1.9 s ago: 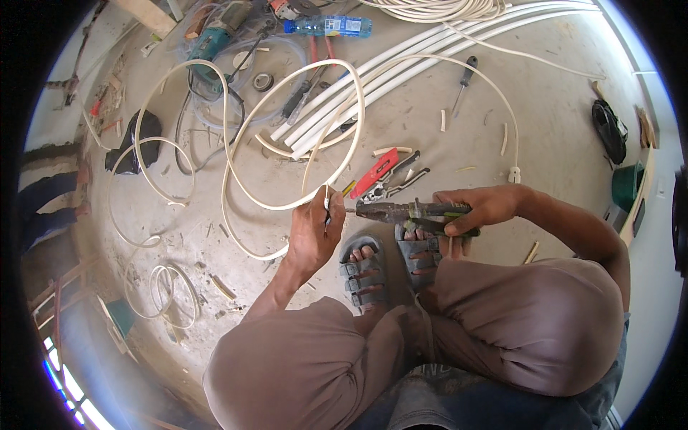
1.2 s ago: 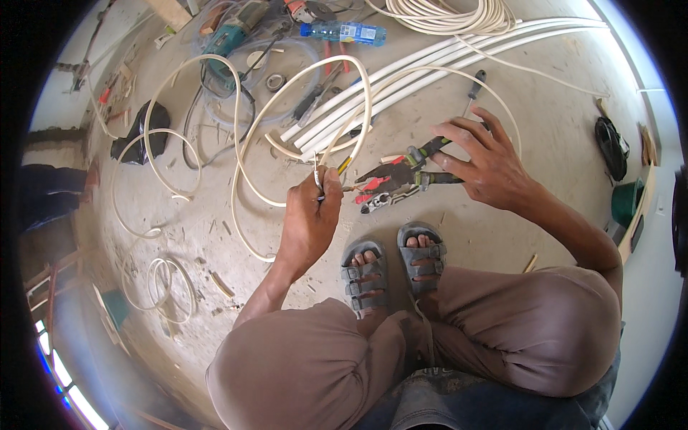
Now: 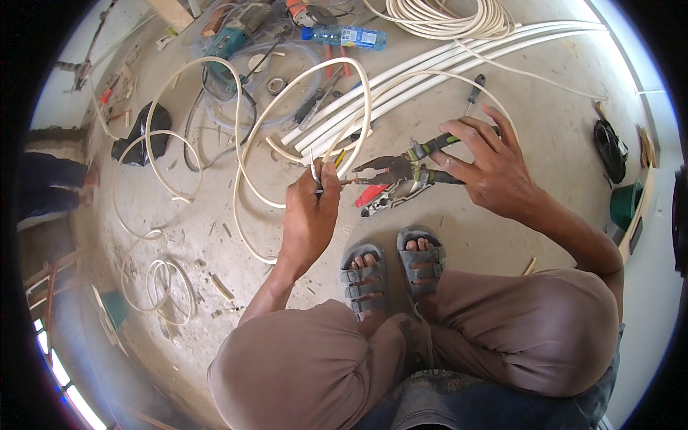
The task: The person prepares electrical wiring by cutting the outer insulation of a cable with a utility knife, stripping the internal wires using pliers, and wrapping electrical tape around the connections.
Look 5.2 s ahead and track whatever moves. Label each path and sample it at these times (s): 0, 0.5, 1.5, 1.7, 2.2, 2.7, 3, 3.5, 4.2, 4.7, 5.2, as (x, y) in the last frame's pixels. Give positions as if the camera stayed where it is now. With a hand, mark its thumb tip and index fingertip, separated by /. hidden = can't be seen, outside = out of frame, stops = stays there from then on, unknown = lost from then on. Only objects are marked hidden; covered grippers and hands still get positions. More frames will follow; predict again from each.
green and black handled pliers: (409, 167) (415, 183) (406, 155) (404, 154) (411, 171) (423, 182) (428, 192) (419, 170) (413, 187) (440, 176) (423, 191)
looped white electrical cable: (350, 161) (354, 159) (352, 155) (351, 155) (353, 155) (352, 158) (355, 157) (353, 158) (351, 160) (363, 169) (364, 168)
left hand: (331, 167)/(330, 189) (340, 173)/(334, 192) (331, 150)/(330, 185) (330, 147)/(328, 184) (336, 162)/(335, 183) (344, 171)/(338, 184) (348, 180)/(340, 192) (332, 170)/(330, 185) (337, 173)/(330, 185) (367, 185)/(362, 189) (384, 171)/(376, 172)
right hand: (464, 165)/(442, 157) (462, 198)/(450, 186) (454, 154)/(434, 144) (451, 149)/(432, 143) (453, 187)/(442, 173) (461, 202)/(457, 187) (461, 216)/(466, 215) (470, 174)/(452, 160) (446, 204)/(441, 188) (453, 207)/(453, 202) (432, 219)/(435, 221)

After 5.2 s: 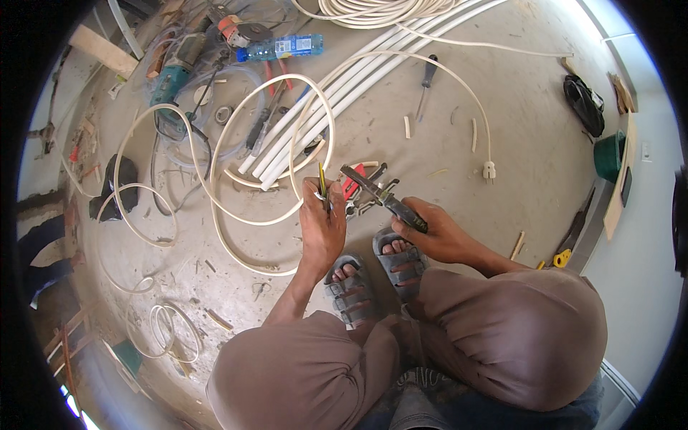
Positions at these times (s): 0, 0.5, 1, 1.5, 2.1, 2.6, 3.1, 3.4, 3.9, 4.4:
green and black handled pliers: (383, 197) (377, 189) (365, 210) (354, 215) (351, 213) (352, 207) (354, 211) (350, 213) (359, 209) (349, 209)
looped white electrical cable: (316, 187) (315, 186) (306, 186) stops
left hand: (336, 186)/(329, 189) (336, 185)/(328, 191) (314, 197)/(313, 207) (309, 199)/(306, 212) (312, 204)/(306, 218) (310, 207)/(307, 219) (312, 198)/(312, 207) (313, 201)/(312, 210) (309, 207)/(308, 218) (315, 206)/(313, 218)
right hand: (397, 225)/(402, 224) (395, 213)/(398, 206) (403, 229)/(397, 247) (391, 229)/(383, 247) (388, 242)/(377, 244) (391, 239)/(378, 234) (401, 236)/(398, 247) (391, 234)/(388, 247) (392, 240)/(386, 237) (387, 237)/(371, 216)

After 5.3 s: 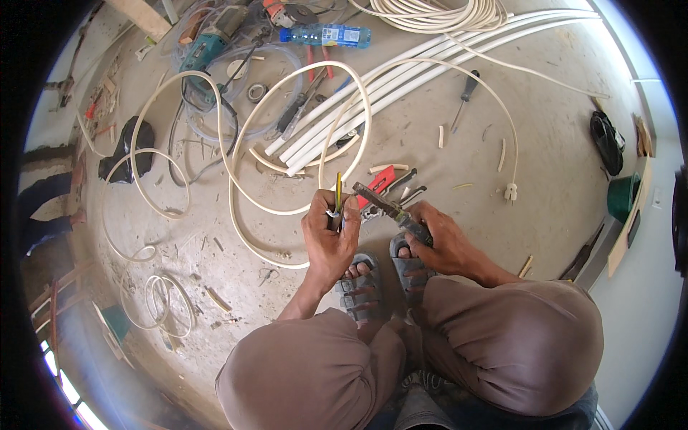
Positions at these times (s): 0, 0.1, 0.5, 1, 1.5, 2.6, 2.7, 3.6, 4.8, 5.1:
green and black handled pliers: (393, 212) (394, 215) (384, 236) (442, 199) (461, 203) stops
roll of black electrical tape: (256, 91) (256, 91) (256, 91) (256, 91) (256, 91) (339, 108) (346, 125) (356, 210) (434, 161) (424, 183)
looped white electrical cable: (345, 178) (345, 179) (345, 186) (340, 189) (338, 195) (346, 190) (346, 190) (346, 190) (346, 190) (345, 204)
left hand: (351, 201)/(342, 211) (355, 204)/(345, 213) (354, 214)/(344, 220) (337, 205)/(330, 201) (320, 209)/(317, 188) (334, 139)/(312, 99) (348, 161)/(326, 115) (353, 226)/(352, 177) (383, 225)/(374, 200) (373, 215)/(367, 216)
right hand: (410, 238)/(408, 217) (403, 243)/(403, 224) (385, 267)/(384, 257) (455, 223)/(456, 199) (444, 154)/(441, 134) (406, 136)/(403, 121) (389, 146)/(385, 129) (375, 200)/(383, 189) (422, 165)/(414, 169) (419, 187)/(409, 193)

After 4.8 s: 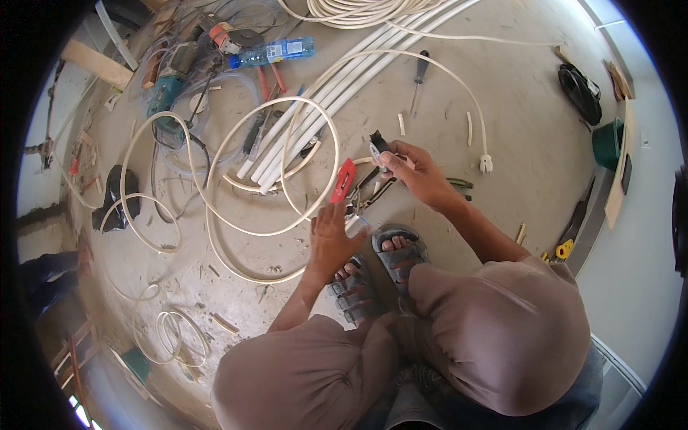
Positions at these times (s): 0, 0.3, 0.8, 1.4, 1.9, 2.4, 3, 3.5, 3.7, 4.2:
roll of black electrical tape: (381, 150) (382, 174) (332, 196) (344, 214) (334, 241) (337, 241) (343, 234) (346, 235) (318, 216) (321, 213)
looped white electrical cable: (310, 214) (307, 213) (288, 227) (311, 250) (298, 235) (297, 230) (298, 225) stops
left hand: (360, 223)/(345, 201) (346, 215)/(342, 217) (315, 246)/(303, 247) (345, 260)/(333, 261) (334, 252)/(324, 245) (329, 245)/(319, 241) (331, 244)/(320, 239) (328, 243)/(315, 240) (332, 244)/(318, 244) (329, 245)/(315, 246)
right hand: (380, 156)/(374, 162) (385, 179)/(378, 187) (338, 200)/(331, 208) (362, 222)/(351, 217) (348, 250)/(342, 247) (357, 252)/(345, 246) (359, 246)/(342, 239) (362, 243)/(349, 240) (344, 219)/(330, 218) (341, 199)/(321, 194)

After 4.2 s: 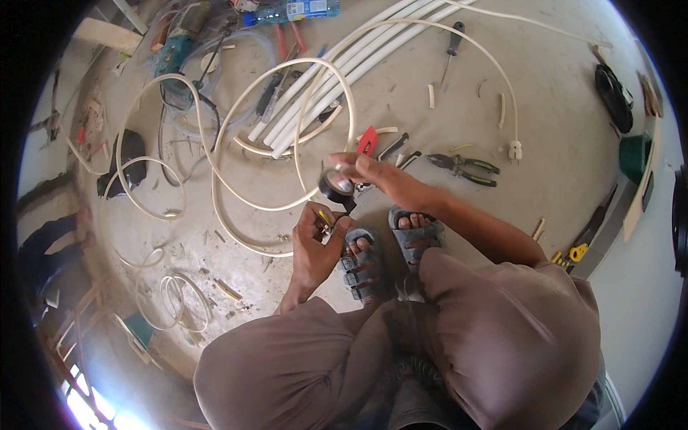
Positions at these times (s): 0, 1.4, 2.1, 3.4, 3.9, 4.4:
roll of black electrical tape: (337, 187) (344, 189) (301, 169) (283, 166) (296, 183) (293, 173)
looped white electrical cable: (312, 193) (308, 195) (290, 151) (256, 202) (265, 198) (278, 195)
left hand: (342, 221)/(327, 221) (343, 212)/(339, 207) (284, 170)/(283, 172) (282, 189)/(288, 186) (283, 198)/(279, 197) (305, 195)/(295, 195)
right hand: (360, 172)/(337, 164) (358, 206)/(347, 195) (304, 195)/(291, 165) (291, 135)/(272, 164) (311, 205)/(308, 189) (320, 176)/(299, 175)

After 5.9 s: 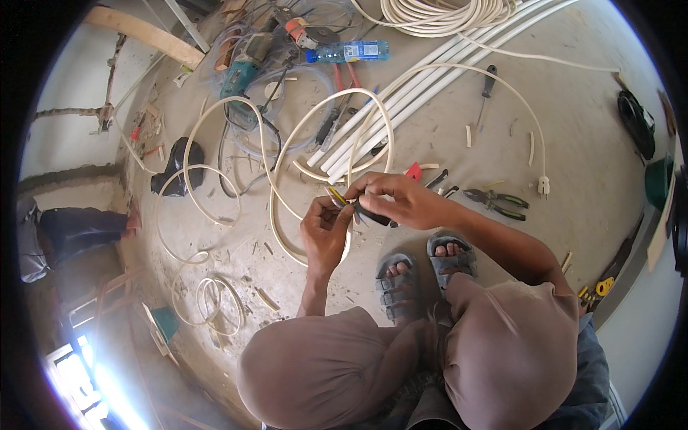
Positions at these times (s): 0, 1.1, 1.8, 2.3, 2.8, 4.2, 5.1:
roll of black electrical tape: (372, 212) (369, 206) (414, 236) (451, 231) (484, 240) stops
looped white electrical cable: (338, 199) (345, 194) (381, 206) (362, 196) (366, 198) (381, 184) (385, 173)
left hand: (349, 207)/(342, 203) (359, 206)/(352, 201) (401, 220)/(394, 222) (387, 190)/(382, 196) (382, 228)/(378, 205) (390, 203)/(392, 196) (396, 181)/(392, 177)
right hand: (364, 203)/(364, 209) (374, 222)/(375, 211) (405, 221)/(399, 231) (443, 242)/(443, 229) (399, 220)/(382, 197) (400, 218)/(407, 210) (422, 195)/(403, 185)

